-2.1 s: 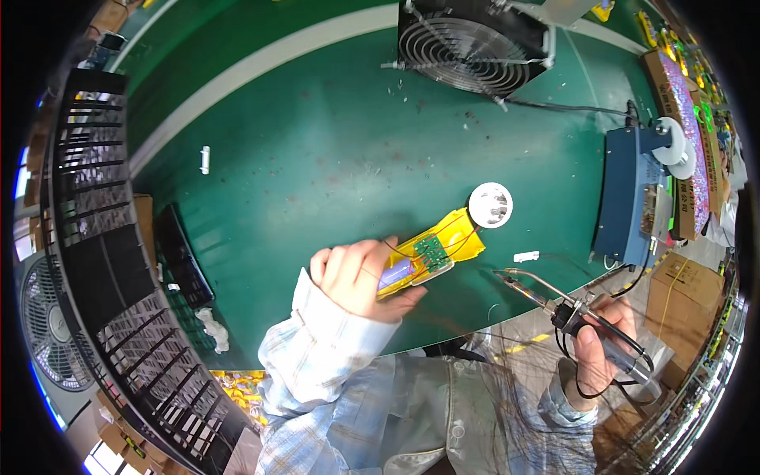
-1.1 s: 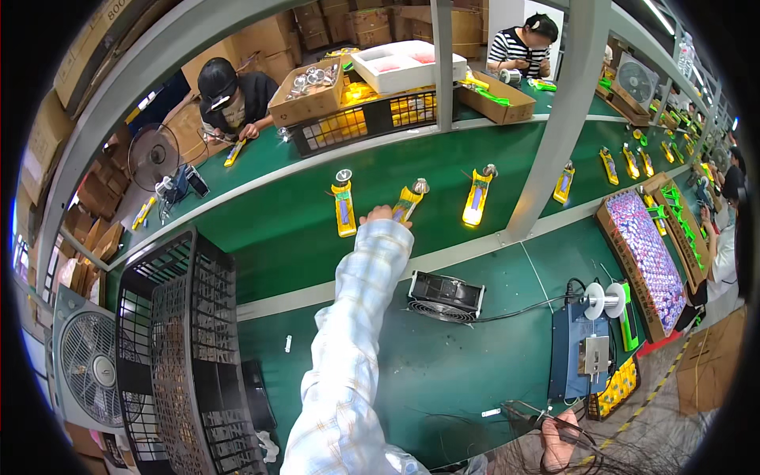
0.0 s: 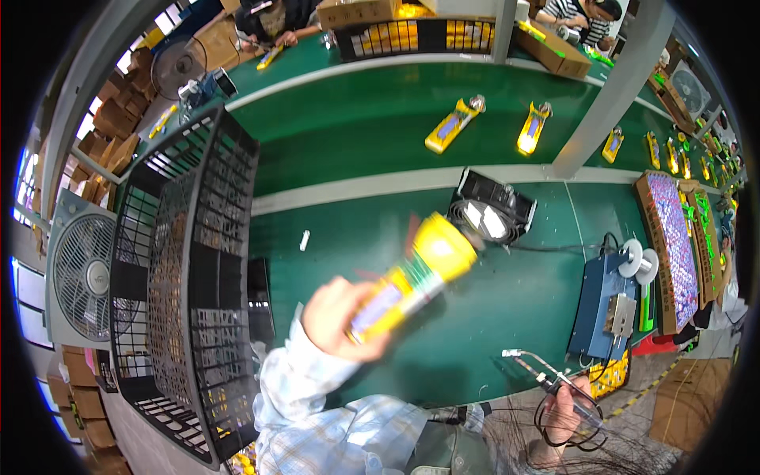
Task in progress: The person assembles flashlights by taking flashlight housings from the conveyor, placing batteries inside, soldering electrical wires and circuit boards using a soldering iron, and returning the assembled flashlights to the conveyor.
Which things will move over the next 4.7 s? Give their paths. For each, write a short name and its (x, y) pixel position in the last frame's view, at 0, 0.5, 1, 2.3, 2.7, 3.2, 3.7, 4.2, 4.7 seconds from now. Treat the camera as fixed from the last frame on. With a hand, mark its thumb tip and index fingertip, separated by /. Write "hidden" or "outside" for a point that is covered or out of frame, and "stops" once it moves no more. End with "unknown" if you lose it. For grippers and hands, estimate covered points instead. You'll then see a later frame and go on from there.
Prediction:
yellow flashlight housing with reflector: (410, 283) (432, 343) (440, 343) (439, 342) (439, 343) (439, 343) (439, 343) (439, 344) (431, 347)
soldering iron with solder feed tube: (562, 391) (543, 392) (525, 379) (503, 377) (503, 378) (501, 374) (499, 375) (505, 378) (522, 395)
left hand: (380, 325)/(374, 286) (406, 364)/(412, 335) (427, 366)/(429, 357) (424, 359)/(425, 357) (426, 359)/(426, 358) (428, 363)/(424, 360) (425, 359)/(424, 358) (429, 361)/(424, 357) (412, 407)/(396, 395)
right hand: (567, 385)/(568, 389) (550, 393)/(552, 393) (529, 378)/(536, 381) (501, 379)/(514, 377) (500, 380)/(514, 378) (500, 376)/(514, 375) (492, 378)/(512, 375) (504, 377)/(520, 380) (525, 395)/(537, 394)

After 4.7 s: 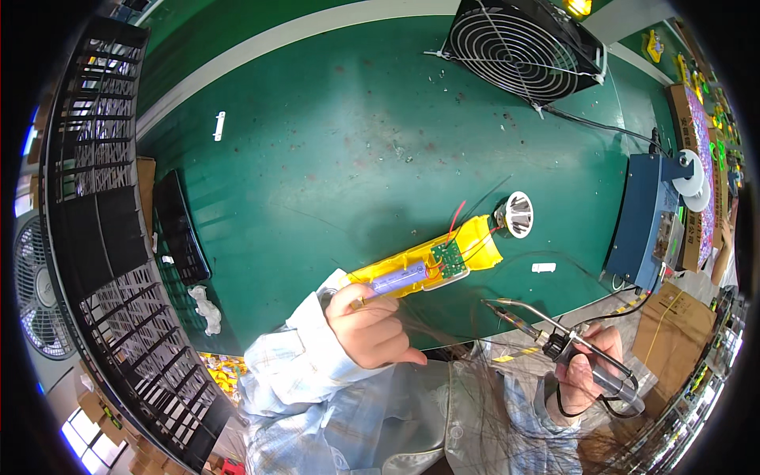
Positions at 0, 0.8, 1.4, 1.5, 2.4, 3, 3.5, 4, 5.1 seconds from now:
soldering iron with solder feed tube: (568, 349) (561, 327) (550, 319) stops
left hand: (410, 353)/(386, 340) (420, 304)/(428, 296) (416, 295)/(428, 286) (417, 294)/(428, 286) (428, 292)/(430, 295) (426, 286)/(424, 296) (417, 294)/(428, 282) stops
right hand: (577, 358)/(583, 346) (569, 334)/(578, 328) (547, 327)/(566, 318) (546, 325)/(566, 316) (546, 324)/(564, 319) (549, 324)/(567, 319) (550, 322)/(565, 319) (550, 323)/(565, 318) (551, 315)/(570, 315)

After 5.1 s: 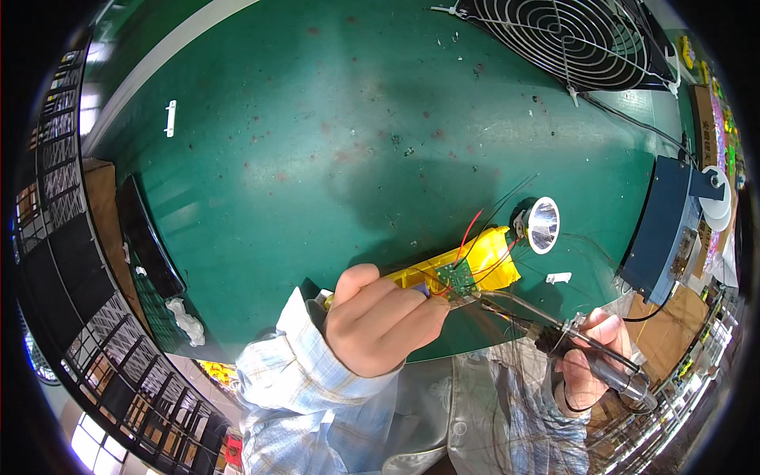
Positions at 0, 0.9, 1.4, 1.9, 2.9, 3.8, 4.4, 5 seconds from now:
yellow flashlight housing with reflector: (451, 273) (451, 272) (449, 272) (451, 273) (452, 271) (452, 270) outside outside
soldering iron with solder feed tube: (562, 344) (555, 366) (561, 357) (561, 352) (557, 349) (591, 355) (621, 359) (612, 325)
left hand: (422, 309)/(434, 304) (429, 305)/(434, 302) (424, 305)/(431, 303) (433, 303)/(437, 298) (425, 303)/(433, 301) (433, 305)/(433, 301) (420, 106)/outside outside
right hand: (568, 345)/(585, 341) (534, 366)/(573, 368) (547, 345)/(583, 359) (548, 358)/(581, 353) (572, 349)/(575, 351) (598, 368)/(603, 353) (629, 361)/(623, 362) (612, 318)/(611, 318)

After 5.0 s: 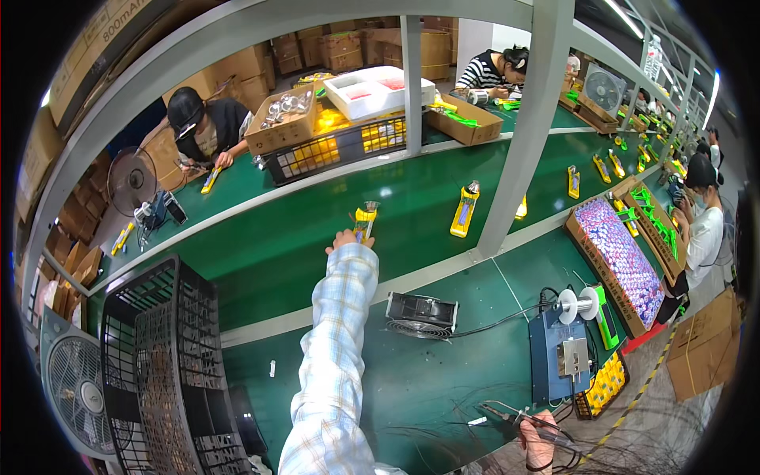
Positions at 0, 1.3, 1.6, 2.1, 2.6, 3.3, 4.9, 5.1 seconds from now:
yellow flashlight housing with reflector: hidden (236, 264) (244, 249) (262, 267) (393, 431) (409, 434) stops
soldering iron with solder feed tube: (532, 425) (494, 418) (497, 409) (501, 431) (511, 448) (494, 449) (477, 453) (478, 452)
purple cylindrical battery with wires: hidden (233, 268) (243, 273) (261, 282) (375, 439) (382, 449) hidden hidden
left hand: (373, 243)/(353, 237) (269, 280)/(267, 274) (241, 261)/(237, 262) (275, 289)/(254, 281) (381, 450)/(371, 430) (398, 450)/(398, 444) (403, 453)/(401, 448) (399, 449)/(394, 445)
right hand: (524, 422)/(532, 423) (491, 425)/(492, 422) (501, 418)/(502, 422) (502, 433)/(497, 433) (511, 453)/(516, 448) (487, 457)/(500, 445) (474, 460)/(488, 451) (478, 456)/(494, 448)

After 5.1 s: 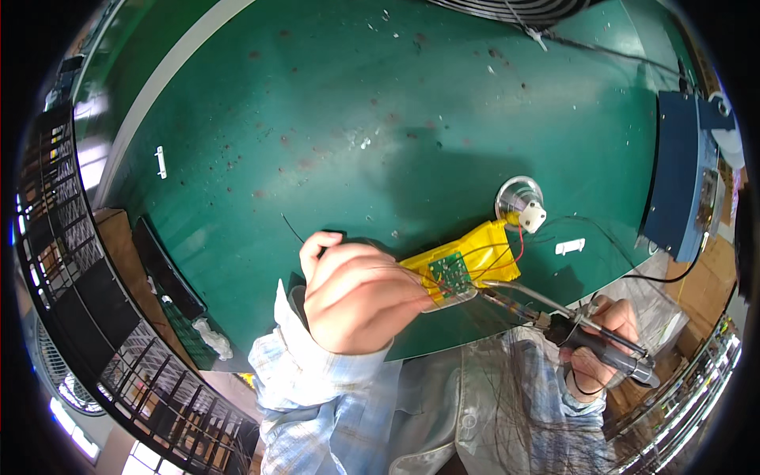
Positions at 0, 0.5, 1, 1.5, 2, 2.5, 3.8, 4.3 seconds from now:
right hand: (575, 353)/(595, 331) (564, 357)/(587, 331) (569, 352)/(588, 326) (565, 354)/(587, 328) (565, 353)/(584, 326) (560, 361)/(585, 332) (583, 364)/(599, 333) (584, 361)/(601, 334)

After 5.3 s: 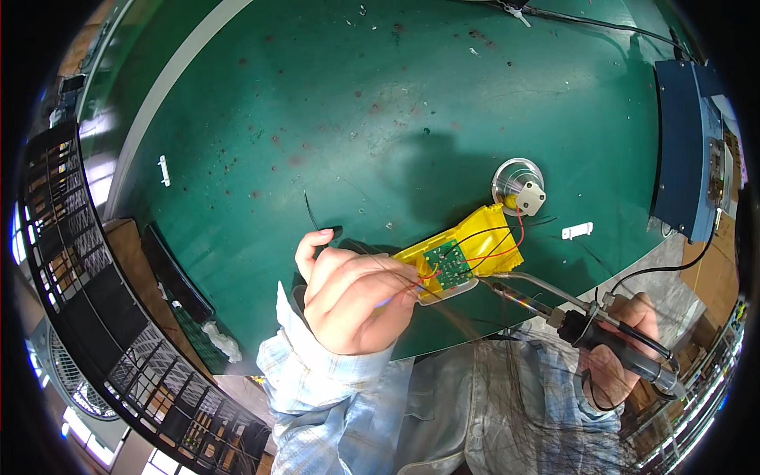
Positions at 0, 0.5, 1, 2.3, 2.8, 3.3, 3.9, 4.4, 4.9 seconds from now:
yellow flashlight housing with reflector: (450, 259) (451, 256) (434, 250) (424, 245) (442, 248) (445, 247) (406, 254) stops
soldering iron with solder feed tube: (584, 330) (588, 327) (616, 298) (533, 286) (500, 297) (505, 285) (570, 312) (715, 302) hidden
purple cylindrical battery with wires: (389, 298) (394, 292) (387, 286) (394, 282) (408, 283) (417, 274) (214, 247) (229, 293) (241, 382)
left hand: (404, 285)/(407, 285) (402, 277)/(407, 278) (399, 271)/(394, 275) (390, 294)/(369, 286) (403, 290)/(384, 284) (394, 289)/(387, 291) (239, 255)/(234, 235) (235, 333)/(195, 312) (355, 373)/(337, 357)
right hand: (596, 353)/(611, 325) (598, 349)/(614, 323) (600, 321)/(615, 301) (509, 268)/(537, 238) (482, 283)/(507, 266) (484, 282)/(506, 266) (564, 337)/(586, 305) (721, 295)/(726, 292) unknown

